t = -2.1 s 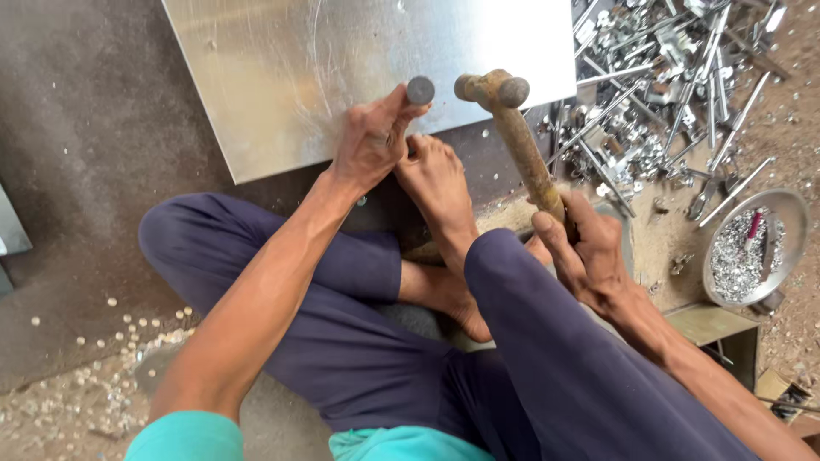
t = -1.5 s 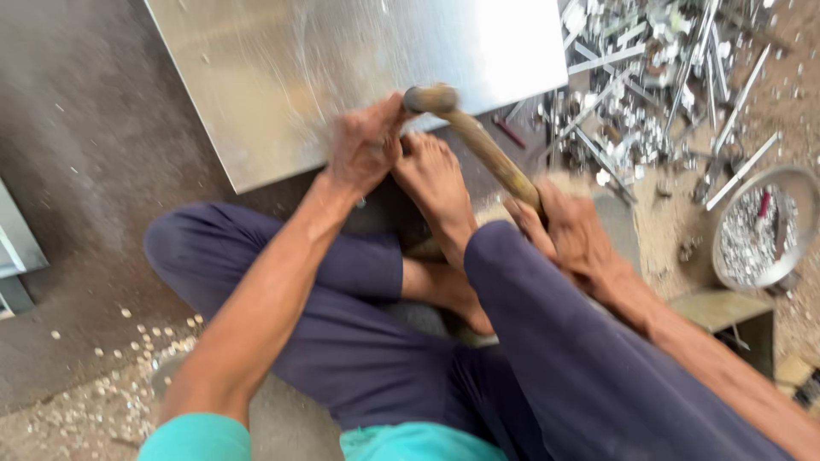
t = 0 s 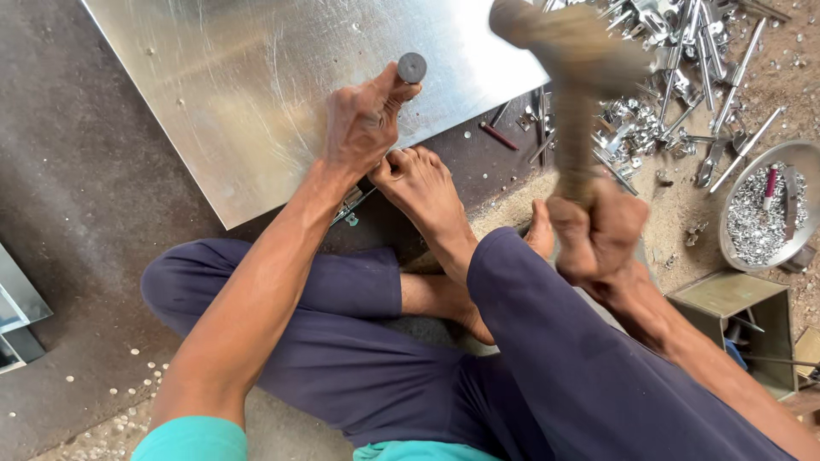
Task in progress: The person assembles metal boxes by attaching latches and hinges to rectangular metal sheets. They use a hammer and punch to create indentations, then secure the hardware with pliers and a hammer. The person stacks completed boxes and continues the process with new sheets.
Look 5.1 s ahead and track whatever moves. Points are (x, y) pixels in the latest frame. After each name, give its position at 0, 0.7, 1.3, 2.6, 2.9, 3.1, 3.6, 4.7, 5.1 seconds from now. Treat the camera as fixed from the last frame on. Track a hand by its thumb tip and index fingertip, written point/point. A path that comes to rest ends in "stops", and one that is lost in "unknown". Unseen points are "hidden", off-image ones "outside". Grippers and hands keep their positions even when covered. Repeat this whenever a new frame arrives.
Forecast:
wooden-handled ball-peen hammer: (575, 109) (597, 122) (542, 141) outside outside (464, 86) (411, 86) (403, 95) (514, 26)
round-headed steel punch: (407, 79) (415, 76) (419, 103) hidden (132, 148) (175, 108) (305, 59) (300, 59) (307, 56)
rectangular sheet-metal box lid: (314, 77) (314, 77) (314, 77) (320, 44) (294, 77) stops
left hand: (411, 87)/(407, 63) (418, 94)/(415, 72) (422, 107)/(418, 90) (126, 117)/(134, 123) (134, 151)/(143, 149) (180, 118)/(189, 105) (306, 73)/(298, 57) (302, 64)/(303, 54) (309, 68)/(308, 55)
right hand: (556, 202)/(565, 208) (540, 195)/(539, 202) (559, 218)/(570, 230) outside (517, 74)/(542, 75) (474, 146)/(477, 135) (428, 151)/(438, 129) (420, 153)/(430, 143) (455, 131)/(440, 118)

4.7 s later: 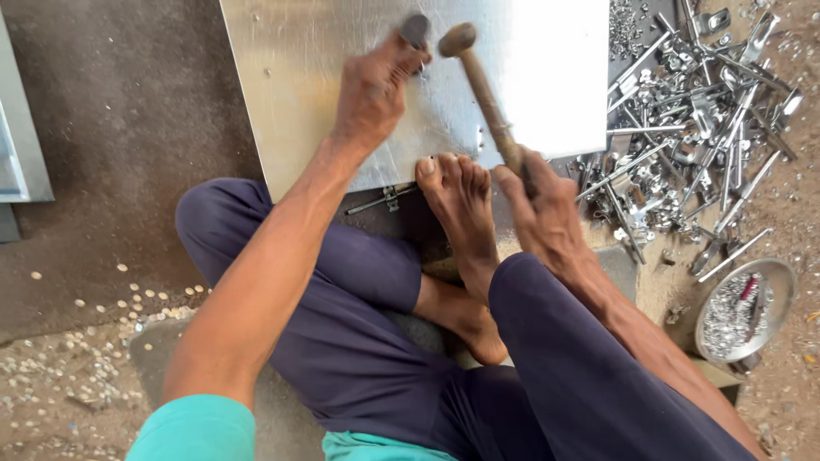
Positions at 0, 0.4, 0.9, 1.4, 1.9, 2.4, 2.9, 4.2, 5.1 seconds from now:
wooden-handled ball-peen hammer: (488, 108) (655, 86) (531, 97) (668, 87) (540, 140) (555, 183) (566, 217) stops
round-headed steel punch: (416, 44) (424, 43) (404, 20) (456, 39) (433, 31) (434, 153) (434, 246) (434, 246) hidden
rectangular sheet-metal box lid: (416, 77) (416, 77) (416, 77) (416, 77) (416, 77) (438, 64) (413, 20) stops
small metal latch staple with loop: hidden hidden hidden hidden hidden hidden (399, 205) (452, 127) (448, 140)
left hand: (421, 50)/(425, 41) (426, 56)/(430, 43) (413, 20)/(420, 18) (461, 49)/(464, 40) (433, 28)/(445, 35) (366, 176)/(373, 176) (411, 213)/(403, 181) (455, 150)/(455, 131) (436, 162)/(436, 144)
right hand: (503, 171)/(509, 163) (586, 168)/(572, 151) (547, 173)/(550, 160) (626, 173)/(623, 154) (558, 207)/(568, 186) (568, 184)/(558, 177) (634, 91)/(633, 81) (511, 137)/(512, 141) (453, 138)/(451, 126)

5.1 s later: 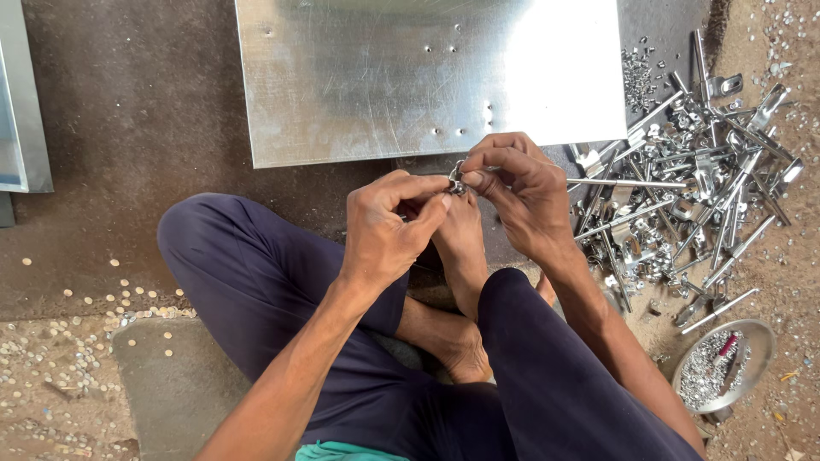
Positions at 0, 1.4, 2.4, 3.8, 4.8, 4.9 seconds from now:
wooden-handled ball-peen hammer: (555, 262) (555, 262) hidden (537, 226) (489, 196) (502, 190)
rectangular sheet-metal box lid: (433, 58) (683, 10) (357, 51) (384, 88) (386, 75) (387, 75)
small metal latch staple with loop: (456, 179) (740, 116) hidden hidden hidden hidden
rectangular steel anvil block: (437, 167) (437, 167) (451, 155) hidden (449, 172) (449, 172)
left hand: (442, 199)/(444, 182) (591, 280)/(555, 242) (363, 117)/(378, 117) (406, 197)/(401, 183) (405, 176)/(387, 149) (407, 176)/(391, 154)
right hand: (461, 179)/(460, 167) (656, 64)/(685, 66) (415, 184)/(457, 119) (545, 222)/(551, 214) (508, 257)/(503, 259) (511, 256)/(506, 259)

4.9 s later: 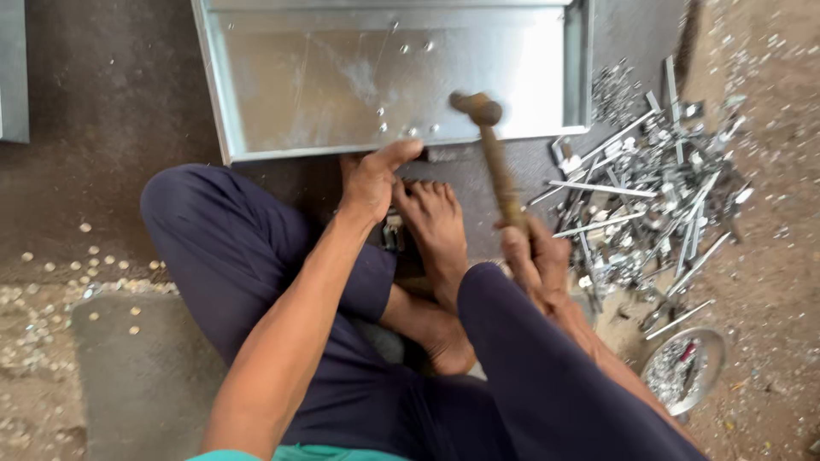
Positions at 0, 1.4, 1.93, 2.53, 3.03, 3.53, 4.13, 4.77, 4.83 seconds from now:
wooden-handled ball-peen hammer: (498, 173) (594, 54) (510, 195) (501, 188) (539, 220) (542, 248) stops
rectangular sheet-metal box lid: (397, 54) (438, 35) (473, 45) (481, 42) (496, 18) (534, 20) stops
small shiny metal bracket: hidden hidden hidden hidden hidden hidden (539, 194) (541, 179) (541, 177)
left hand: (412, 151)/(397, 130) (412, 135)/(412, 144) (433, 144)/(411, 114) (436, 147)/(414, 113) (436, 139)/(427, 160) (557, 212)/(575, 213) (535, 200)/(539, 171) (538, 187)/(533, 165) (540, 185)/(533, 167)
right hand: (508, 231)/(501, 237) (521, 145)/(554, 144) (525, 241)/(516, 248) (492, 231)/(494, 238) (545, 271)/(546, 277) (632, 191)/(628, 187) (649, 104)/(649, 111) (669, 99)/(665, 96) (668, 94)/(665, 88)

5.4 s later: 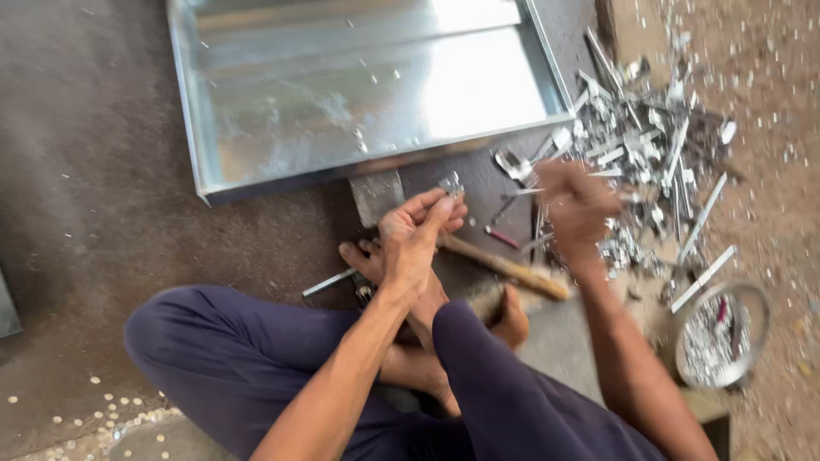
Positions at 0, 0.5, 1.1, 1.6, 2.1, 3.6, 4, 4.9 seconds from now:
wooden-handled ball-peen hammer: (493, 262) (493, 262) (493, 262) (493, 262) (493, 262) (493, 262) (493, 262) (444, 210)
rectangular sheet-metal box lid: (369, 79) (369, 79) (369, 79) outside outside (352, 43) (330, 56) (334, 68)
small shiny metal bracket: (452, 187) (434, 190) (422, 197) (349, 37) outside hidden hidden hidden
left hand: (447, 197)/(449, 186) (428, 201)/(431, 190) (395, 188)/(393, 164) outside outside (315, 122)/(317, 124) (338, 186)/(336, 176) (338, 192)/(321, 172)
right hand: (547, 157)/(545, 162) (458, 195)/(457, 187) (431, 196)/(427, 179) (373, 65)/(379, 38) outside (368, 104)/(368, 111) (430, 155)/(460, 140) (480, 233)/(495, 212)

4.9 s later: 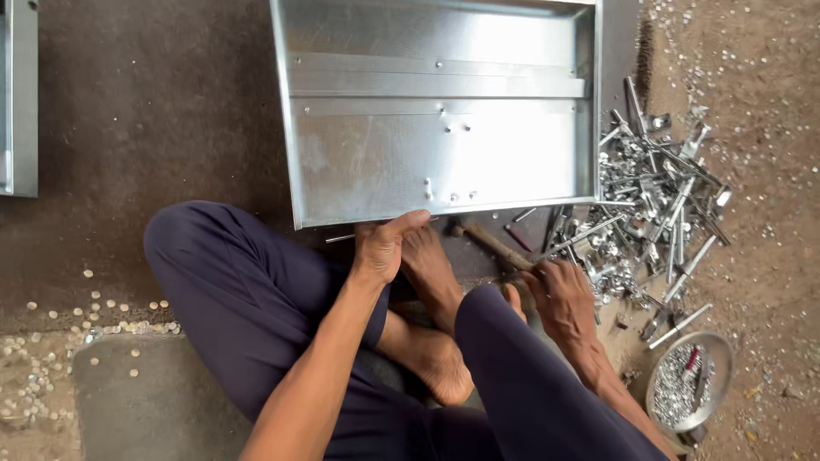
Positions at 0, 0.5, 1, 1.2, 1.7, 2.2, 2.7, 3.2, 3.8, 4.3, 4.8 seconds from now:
wooden-handled ball-peen hammer: (502, 251) (479, 228) (476, 214) (617, 297) (544, 265) (555, 290) (555, 290) (555, 290) (527, 220) (688, 245) (529, 226)
rectangular sheet-metal box lid: (442, 105) (447, 110) (450, 112) (452, 111) (458, 108) (529, 86) (470, 80) (471, 77) (477, 84) (481, 83) (472, 90)
left hand: (421, 214)/(406, 192) (431, 216)/(413, 188) (428, 220)/(407, 191) (426, 224)/(405, 193) (429, 220)/(406, 193) (477, 109)/(479, 105) (422, 147)/(428, 152) (347, 87)/(330, 110) (381, 138)/(339, 141) (385, 135)/(351, 125) (380, 145)/(349, 131)
right hand: (527, 278)/(543, 262) (504, 278)/(499, 276) (507, 259)/(509, 285) (507, 279)/(509, 277) (541, 299)/(544, 294) (429, 170)/(440, 131) (450, 189)/(465, 150) (502, 226)/(514, 196) (532, 284)/(524, 281) (512, 262)/(510, 275) (526, 271)/(532, 280)

